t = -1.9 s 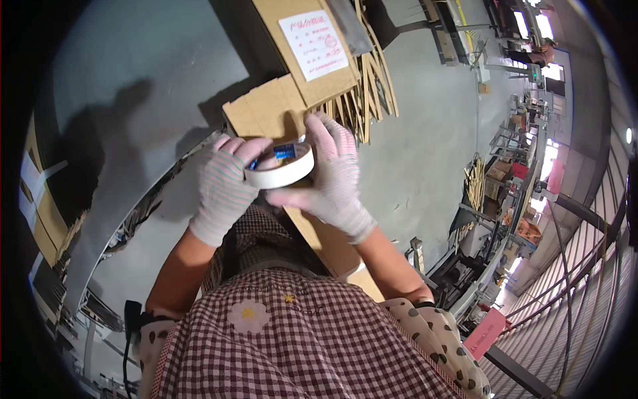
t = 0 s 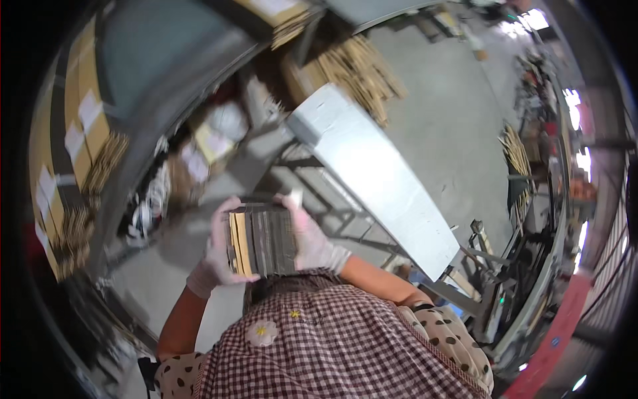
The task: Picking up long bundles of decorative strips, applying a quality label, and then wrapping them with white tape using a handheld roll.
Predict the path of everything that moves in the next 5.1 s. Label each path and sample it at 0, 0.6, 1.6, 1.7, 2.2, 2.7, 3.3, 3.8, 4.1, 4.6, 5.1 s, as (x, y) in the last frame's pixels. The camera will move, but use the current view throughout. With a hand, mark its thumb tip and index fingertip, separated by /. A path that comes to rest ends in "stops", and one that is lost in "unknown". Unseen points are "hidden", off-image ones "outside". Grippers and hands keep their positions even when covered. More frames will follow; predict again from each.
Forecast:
long bundle of brown strips: (265, 239) (260, 241) (236, 242) (230, 237) (349, 189) (210, 65) (60, 97) stops
long bundle of brown strips: (264, 10) (264, 10) (264, 10) (264, 10) (264, 10) (264, 10) (264, 10) outside outside outside (228, 5)
roll of white tape: (295, 199) (289, 214) (260, 208) (258, 196) hidden hidden hidden hidden hidden hidden hidden
left hand: (258, 262)/(238, 211) (227, 284)/(231, 247) (186, 250)/(200, 220) (181, 250)/(195, 211) (291, 210)/(322, 195) (93, 106)/(123, 67) (125, 182)/(136, 160) (248, 24)/(227, 37) (258, 16)/(242, 32) (249, 21)/(250, 25) (260, 26)/(253, 30)
right hand: (278, 274)/(281, 203) (280, 289)/(272, 222) (248, 279)/(245, 208) (245, 271)/(248, 196) (558, 200)/(546, 182) (456, 243)/(439, 158) (381, 140)/(383, 144) (367, 86)/(365, 91) (295, 17)/(298, 24) (285, 21)/(288, 25) (293, 27)/(294, 43)

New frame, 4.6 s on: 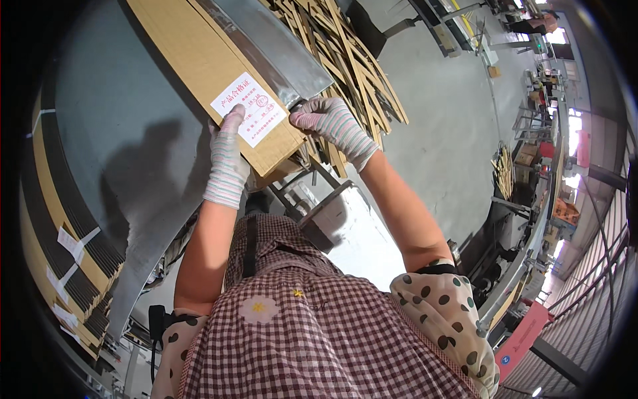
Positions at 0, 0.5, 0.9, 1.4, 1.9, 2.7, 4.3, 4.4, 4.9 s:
long bundle of brown strips: (194, 45) (208, 72) (230, 100) (214, 103) (217, 98) (217, 98) (197, 87) stops
roll of white tape: hidden hidden hidden (338, 167) (321, 176) (333, 155) (321, 223) stops
left hand: (237, 107)/(239, 101) (254, 128)/(244, 116) (295, 180)/(272, 167) (269, 170)/(224, 168) (330, 208)/(318, 189) (239, 222)/(236, 219) (292, 168)/(312, 145) (290, 169)/(311, 145) (295, 174)/(310, 152)
right hand: (291, 118)/(295, 119) (302, 139)/(301, 150) (339, 190)/(326, 179) (337, 191)/(328, 137) (327, 268)/(328, 165) (328, 162)/(330, 152) (319, 241)/(314, 223) (338, 187)/(343, 169) (320, 189)/(323, 178)

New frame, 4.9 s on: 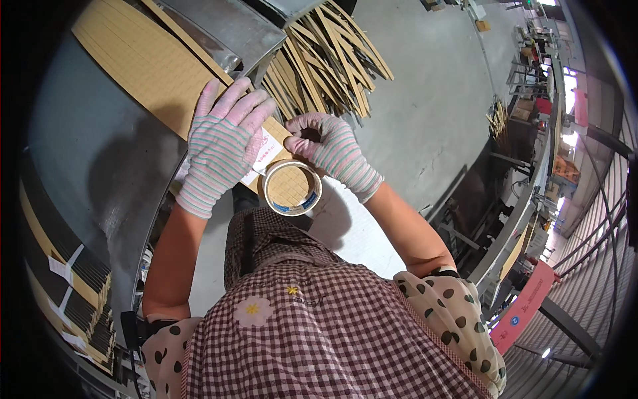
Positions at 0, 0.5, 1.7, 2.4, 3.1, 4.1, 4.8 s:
long bundle of brown strips: (142, 62) (144, 67) (146, 67) (155, 63) (161, 72) (145, 63) (155, 69)
roll of white tape: (293, 188) (292, 179) (287, 113) (287, 113) (299, 125) (262, 167) hidden
left hand: (254, 129)/(269, 101) (253, 126)/(269, 104) (255, 126)/(271, 101) (254, 120)/(270, 88) (280, 124)/(299, 126) (274, 157)/(261, 133) (213, 135)/(195, 130)
right hand: (288, 144)/(292, 130) (275, 212)/(267, 197) (305, 160)/(313, 145) (239, 178)/(263, 121) (261, 193)/(281, 128) (269, 204)/(249, 164) (280, 98)/(270, 98)

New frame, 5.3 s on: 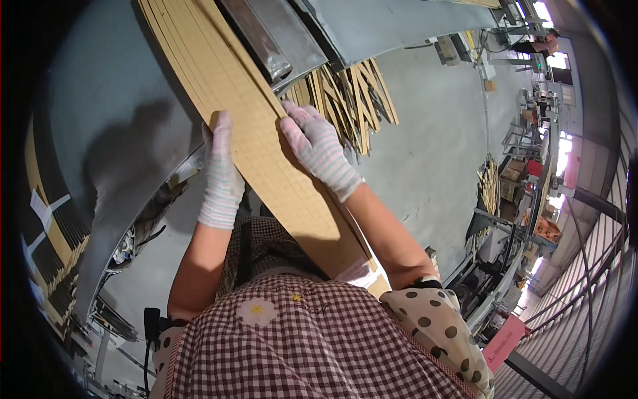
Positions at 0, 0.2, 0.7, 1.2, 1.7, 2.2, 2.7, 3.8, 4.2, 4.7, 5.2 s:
long bundle of brown strips: (234, 105) (239, 111) (242, 144) (242, 144) (242, 144) (249, 132) (253, 135) (273, 155) (307, 221) stops
roll of white tape: hidden hidden (192, 179) (209, 191) (296, 135) (310, 120) hidden (220, 157) (217, 164) (214, 174) (296, 123)
left hand: (224, 115)/(233, 104) (227, 124)/(229, 120) (233, 166)/(195, 142) (231, 183)/(233, 184) (223, 191)/(220, 188) (238, 170)/(240, 160) (254, 138)/(273, 130) (241, 157)/(210, 136) (235, 166)/(240, 148) (235, 171)/(193, 150) (214, 173)/(213, 172)
right hand: (283, 124)/(285, 107) (279, 130)/(283, 115) (313, 123)/(306, 82) (332, 131)/(332, 112) (286, 138)/(295, 128) (245, 185)/(268, 138) (254, 183)/(272, 135) (291, 123)/(288, 117) (308, 141)/(307, 133) (323, 127)/(303, 108) (283, 136)/(288, 116)

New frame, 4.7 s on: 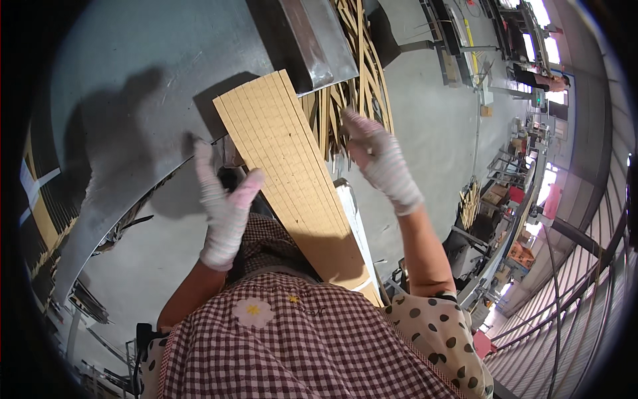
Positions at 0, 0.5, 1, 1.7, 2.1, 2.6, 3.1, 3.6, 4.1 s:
long bundle of brown strips: (319, 234) (319, 234) (306, 192) (319, 233) (318, 220) (309, 204) (314, 229) (333, 206) (345, 228)
roll of white tape: (229, 170) (320, 129) (328, 125) (268, 164) (244, 153) (256, 155) (269, 157) (292, 191) (318, 228)
left hand: (258, 172)/(210, 141) (225, 167)/(224, 166) (279, 128)/(299, 121) (260, 156)/(253, 143) (274, 157)/(274, 139) (277, 123)/(293, 117) (265, 145)/(257, 132) (300, 154)/(299, 124) (299, 220)/(324, 227)
right hand: (352, 140)/(337, 118) (311, 142)/(318, 122) (252, 180)/(290, 113) (264, 175)/(296, 103) (325, 128)/(323, 122) (313, 125)/(317, 110) (256, 172)/(294, 102) (329, 131)/(329, 124) (345, 206)/(328, 200)

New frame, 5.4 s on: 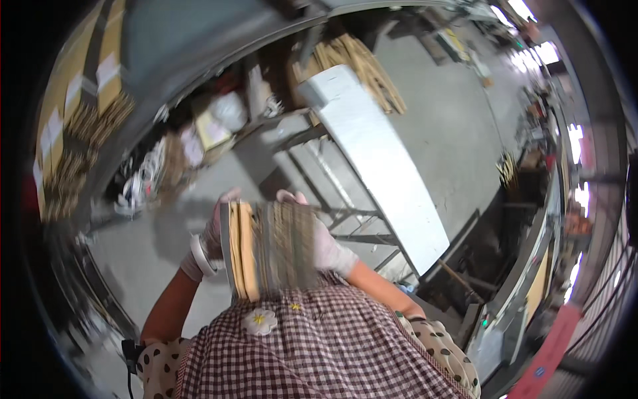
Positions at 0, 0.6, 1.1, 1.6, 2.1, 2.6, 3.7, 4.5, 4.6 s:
long bundle of brown strips: (271, 244) (235, 268) (240, 281) (229, 251) (204, 266) (193, 265) (157, 238) (208, 236) (194, 202)
roll of white tape: (202, 256) (173, 309) (170, 320) (184, 297) (181, 307) (168, 312) (175, 292) (180, 297) (145, 261)
left hand: (254, 259)/(236, 195) (224, 332)/(221, 290) (201, 344)/(211, 288) (210, 311)/(189, 228) (203, 298)/(166, 241) (169, 308)/(163, 247) (132, 290)/(129, 259) (148, 280)/(143, 246) (105, 231)/(110, 200)
right hand: (278, 253)/(283, 198) (256, 297)/(255, 266) (253, 271)/(251, 261) (253, 288)/(248, 281) (235, 294)/(230, 289) (220, 282)/(215, 277) (219, 178)/(213, 151) (434, 199)/(415, 171) (457, 222)/(442, 195)

